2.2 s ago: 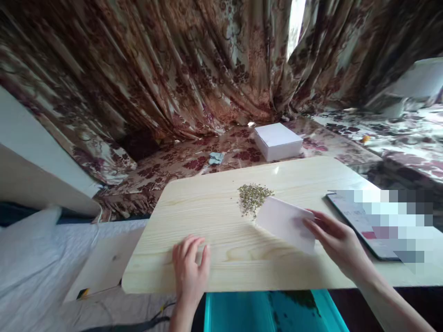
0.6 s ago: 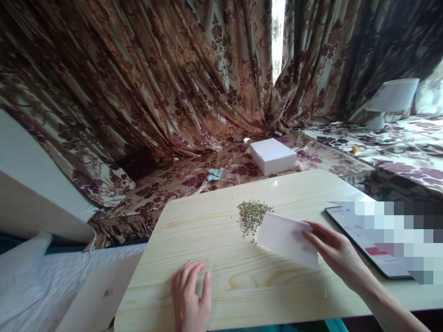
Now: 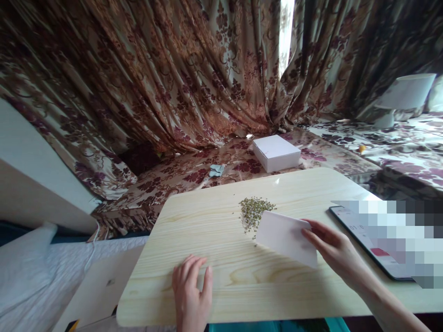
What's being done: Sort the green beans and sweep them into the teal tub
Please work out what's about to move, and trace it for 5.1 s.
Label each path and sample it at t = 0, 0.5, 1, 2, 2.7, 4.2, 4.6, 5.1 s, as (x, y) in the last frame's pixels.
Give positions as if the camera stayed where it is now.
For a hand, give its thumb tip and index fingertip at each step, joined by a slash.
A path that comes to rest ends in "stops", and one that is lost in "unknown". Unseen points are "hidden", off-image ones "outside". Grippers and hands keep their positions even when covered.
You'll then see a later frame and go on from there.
white card: (286, 238) (285, 233) (286, 233) (280, 229) (280, 230) (255, 232) (218, 246) (230, 262)
left hand: (208, 268)/(206, 261) (207, 268)/(206, 260) (207, 268)/(206, 260) (206, 267)/(206, 260) (206, 267)/(206, 261) (201, 267)/(205, 260) (179, 271)/(190, 263) (181, 270)/(191, 263)
right hand: (297, 228)/(296, 224) (298, 225)/(299, 221) (299, 225)/(299, 220) (292, 222)/(292, 216) (292, 223)/(291, 217) (262, 218)/(258, 218) (223, 226)/(220, 225) (231, 239)/(226, 236)

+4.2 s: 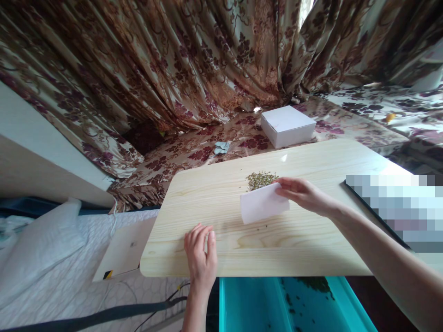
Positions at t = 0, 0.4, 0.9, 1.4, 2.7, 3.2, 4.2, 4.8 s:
white card: (264, 203) (227, 216) (238, 230) (267, 259) (330, 207) (326, 197) (287, 248) (315, 213)
left hand: (211, 233)/(214, 228) (191, 236)/(200, 230) (193, 236)/(202, 230) (196, 236)/(204, 231) (201, 236)/(207, 232) stops
right hand: (273, 189)/(268, 190) (232, 198)/(228, 198) (239, 210)/(234, 208) (264, 230)/(258, 230) (358, 204)/(354, 195) (346, 193)/(347, 190) (304, 235)/(301, 230) (340, 210)/(339, 205)

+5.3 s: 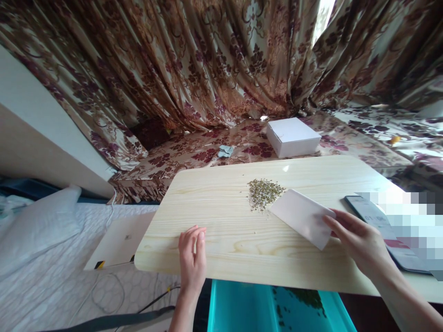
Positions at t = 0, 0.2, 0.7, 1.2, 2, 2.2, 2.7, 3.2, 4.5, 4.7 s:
white card: (302, 217) (293, 221) (267, 246) (263, 248) (307, 195) (303, 198) (308, 212) (310, 217) (308, 217) (314, 216)
right hand: (321, 213)/(322, 211) (311, 217)/(313, 214) (280, 236)/(279, 235) (279, 242)/(273, 237) (326, 196)/(323, 194) (325, 200)/(318, 197) (337, 219)/(328, 213) (341, 222)/(331, 217) (337, 216)/(328, 213) (344, 215)/(338, 213)

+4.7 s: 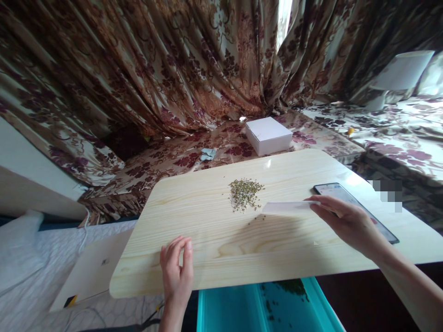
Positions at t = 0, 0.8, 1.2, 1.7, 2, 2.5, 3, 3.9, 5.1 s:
white card: (287, 208) (297, 248) (287, 229) (263, 212) (267, 222) (296, 264) (287, 206) (279, 207) (288, 214)
right hand: (311, 204)/(307, 203) (318, 238)/(308, 235) (313, 227)/(305, 223) (279, 206)/(277, 207) (283, 213)/(278, 216) (310, 254)/(300, 256) (311, 209)/(305, 205) (300, 205)/(295, 203) (310, 213)/(304, 210)

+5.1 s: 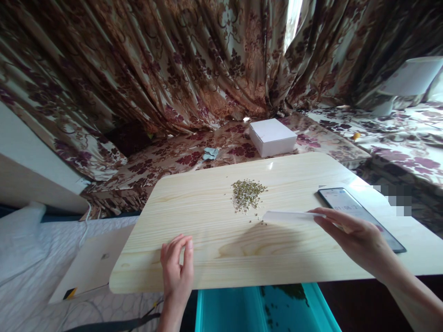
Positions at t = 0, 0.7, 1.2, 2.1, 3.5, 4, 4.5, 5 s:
white card: (292, 218) (285, 214) (275, 216) (276, 215) (272, 207) (280, 234) (290, 232) (286, 213)
right hand: (316, 217)/(309, 214) (307, 214)/(300, 210) (294, 210)/(289, 211) (296, 210)/(291, 210) (287, 197)/(279, 196) (293, 218)/(284, 217) (315, 231)/(305, 221) (304, 211)/(300, 203)

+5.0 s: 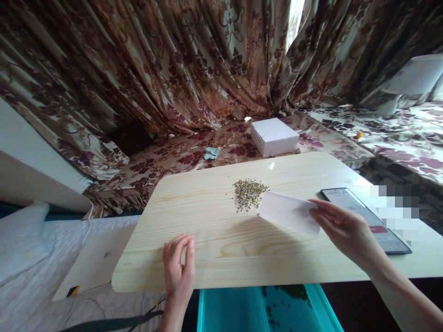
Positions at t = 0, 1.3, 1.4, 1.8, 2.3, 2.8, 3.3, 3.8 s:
white card: (289, 213) (275, 217) (277, 223) (303, 273) (288, 197) (280, 195) (283, 208) (292, 217)
right hand: (306, 211)/(303, 203) (292, 209)/(284, 206) (294, 212)/(286, 211) (321, 249)/(309, 248) (305, 197)/(303, 193) (295, 192)/(295, 187) (298, 201)/(296, 196) (311, 215)/(308, 207)

